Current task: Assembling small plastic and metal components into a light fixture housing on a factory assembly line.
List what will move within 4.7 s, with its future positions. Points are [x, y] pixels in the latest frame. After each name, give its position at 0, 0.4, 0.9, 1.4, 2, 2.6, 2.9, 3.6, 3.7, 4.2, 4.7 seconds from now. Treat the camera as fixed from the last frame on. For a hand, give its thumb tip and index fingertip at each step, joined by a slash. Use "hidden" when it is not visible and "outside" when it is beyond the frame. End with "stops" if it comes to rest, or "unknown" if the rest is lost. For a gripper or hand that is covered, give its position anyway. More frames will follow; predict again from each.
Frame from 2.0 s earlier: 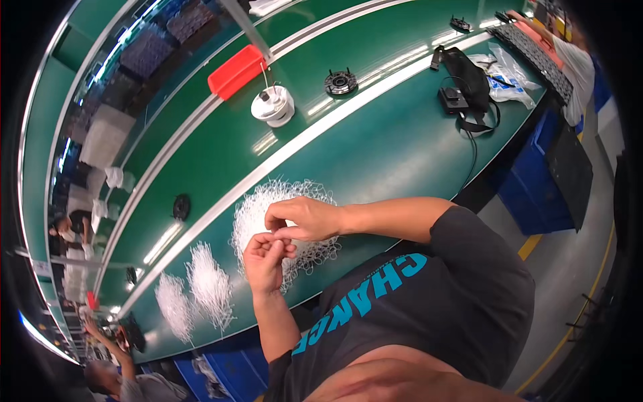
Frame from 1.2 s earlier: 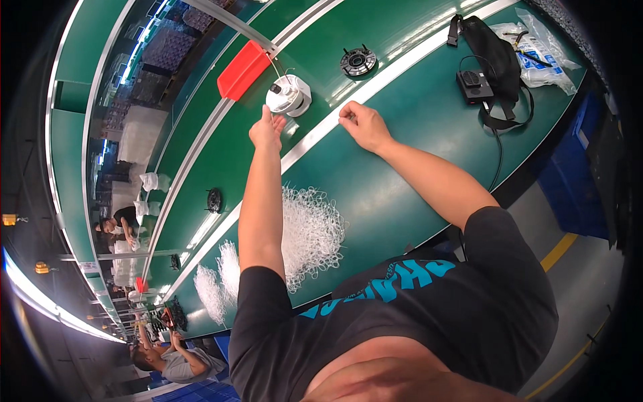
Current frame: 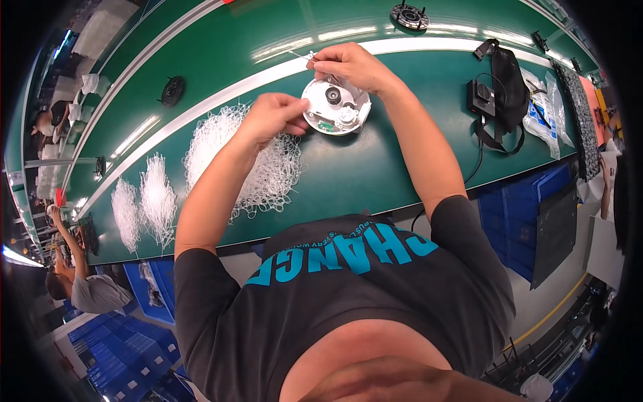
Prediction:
white round fixture housing with wires: [335, 106] [347, 97] [348, 89] [335, 96] [333, 96] [330, 92] [330, 97] [323, 103] [324, 105] [319, 72] [336, 23]
left hand: [306, 98]/[305, 106] [272, 59]/[272, 52] [275, 53]/[277, 49] [283, 63]/[282, 61] [284, 60]/[280, 60] [295, 83]/[294, 80] [290, 84]/[287, 82] [277, 80]/[272, 79] [275, 82]/[270, 79] [258, 69]/[265, 72] [267, 21]/[270, 27]
right hand: [314, 65]/[308, 66] [308, 61]/[303, 64] [297, 60]/[294, 63] [291, 66]/[290, 68] [295, 65]/[293, 67] [297, 47]/[296, 57] [297, 77]/[300, 75] [302, 86]/[303, 79] [300, 92]/[302, 81] [328, 24]/[330, 30] [324, 34]/[328, 39]

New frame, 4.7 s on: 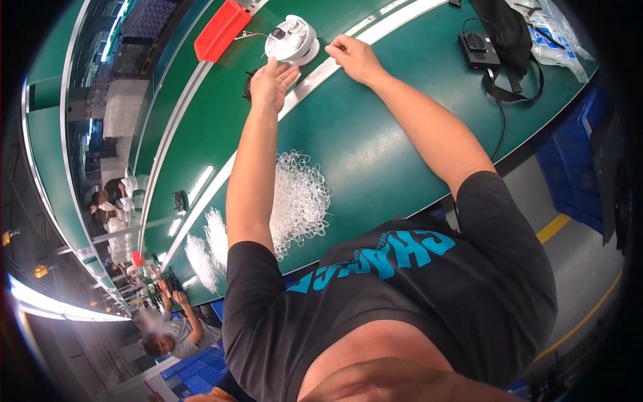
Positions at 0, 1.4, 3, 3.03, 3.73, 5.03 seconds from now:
left hand: [271, 58]/[279, 62] [222, 288]/[207, 399] [257, 207]/[258, 208] [259, 203]/[262, 203] [256, 200]/[252, 199] [214, 194]/[212, 192]
right hand: [327, 48]/[334, 50] [374, 0]/outside [385, 22]/[386, 20] [389, 20]/[390, 17] [382, 17]/[385, 15] [380, 15]/[381, 12]

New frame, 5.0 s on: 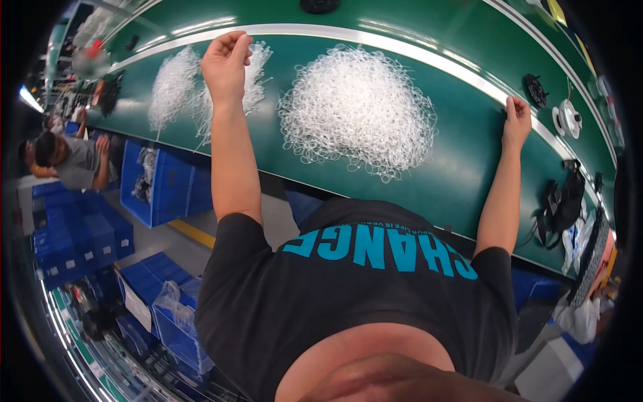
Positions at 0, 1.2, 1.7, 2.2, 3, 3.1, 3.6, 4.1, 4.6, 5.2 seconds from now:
white plastic tie: [246, 38] [376, 70] [364, 69] [370, 71] [377, 78] [383, 81] hidden hidden hidden hidden
white plastic tie: hidden hidden hidden hidden hidden hidden [266, 82] [292, 50] [356, 113] [356, 112]
left hand: [245, 36]/[244, 32] [370, 74]/[374, 67] [356, 65]/[361, 56] [365, 71]/[368, 63] [373, 80]/[379, 71] [378, 86]/[380, 76] [265, 81]/[262, 79] [292, 51]/[293, 47] [347, 115]/[351, 108] [350, 112]/[351, 106]
right hand: [509, 97]/[511, 97] [380, 72]/[393, 57] [376, 79]/[375, 71] [376, 78]/[376, 71] [381, 78]/[396, 74] [388, 80]/[398, 73] [414, 107]/[417, 104] [390, 92]/[394, 76] [369, 115]/[374, 100] [366, 119]/[368, 115]

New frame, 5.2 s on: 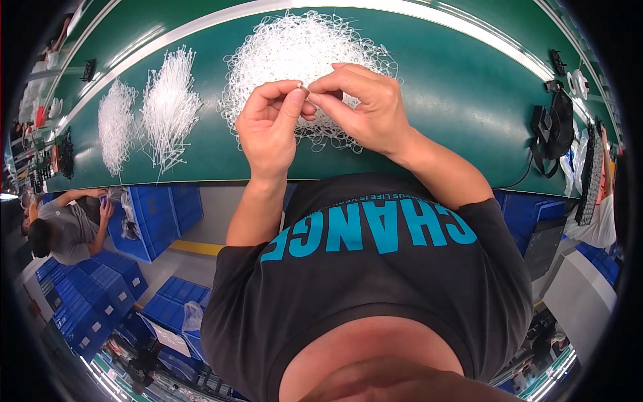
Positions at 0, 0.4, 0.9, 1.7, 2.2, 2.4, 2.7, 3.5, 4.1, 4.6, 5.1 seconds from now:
white plastic tie: [304, 89] [317, 89] [314, 93] [321, 98] hidden hidden hidden hidden hidden hidden hidden
white plastic tie: hidden hidden hidden hidden [202, 107] [204, 103] [196, 93] [301, 98] [320, 102] [312, 99] [318, 102]
left hand: [297, 92]/[297, 84] [310, 96]/[311, 88] [309, 98]/[308, 87] [316, 104]/[317, 97] [198, 108]/[194, 106] [202, 104]/[198, 103] [195, 94]/[193, 91] [291, 98]/[290, 91] [317, 108]/[313, 99] [302, 102]/[299, 93] [315, 110]/[312, 102]
right hand: [318, 94]/[319, 90] [320, 93]/[323, 82] [319, 98]/[334, 82] [326, 102]/[342, 85] [380, 73]/[383, 63] [376, 77]/[379, 68] [372, 77]/[373, 69] [323, 113]/[322, 103] [331, 96]/[340, 74] [326, 105]/[325, 102] [325, 105]/[329, 93]

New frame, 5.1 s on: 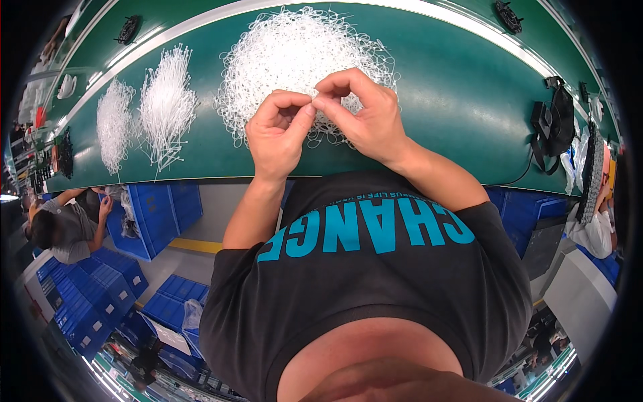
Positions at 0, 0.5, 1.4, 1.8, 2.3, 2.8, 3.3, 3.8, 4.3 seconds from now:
white plastic tie: hidden hidden [199, 101] [176, 92] [286, 105] [302, 95] [298, 97] [302, 101] [306, 103]
left hand: [311, 105]/[308, 98] [309, 104]/[307, 96] [199, 104]/[194, 101] [174, 92]/[172, 91] [262, 100]/[263, 93] [294, 100]/[289, 91] [291, 101]/[286, 92] [298, 107]/[293, 99] [302, 107]/[299, 99]
right hand: [321, 100]/[324, 88] [321, 103]/[334, 91] [379, 67]/[383, 61] [374, 69]/[378, 62] [309, 118]/[310, 104] [321, 99]/[325, 91] [315, 102]/[315, 101] [316, 104]/[316, 102] [313, 107]/[324, 95]

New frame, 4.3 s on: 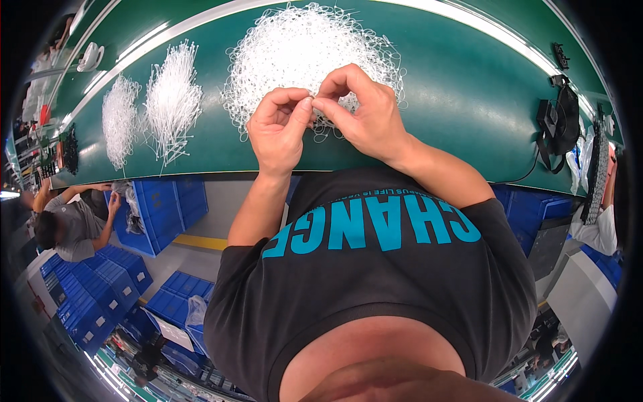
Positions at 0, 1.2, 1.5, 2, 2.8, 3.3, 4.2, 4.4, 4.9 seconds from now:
white plastic tie: hidden [204, 111] [194, 110] [278, 103] [295, 99] [297, 98] [307, 104] hidden hidden
left hand: [308, 102]/[305, 93] [202, 114]/[199, 113] [193, 110]/[191, 110] [261, 104]/[258, 94] [282, 97]/[284, 89] [286, 99]/[287, 91] [299, 105]/[297, 96] [284, 99]/[281, 89] [200, 110]/[198, 109]
right hand: [319, 101]/[330, 89] [375, 73]/[379, 61] [372, 75]/[376, 64] [306, 117]/[306, 102] [312, 104]/[311, 99] [314, 102]/[314, 100] [312, 109]/[322, 97] [335, 94]/[338, 82] [372, 77]/[375, 67]

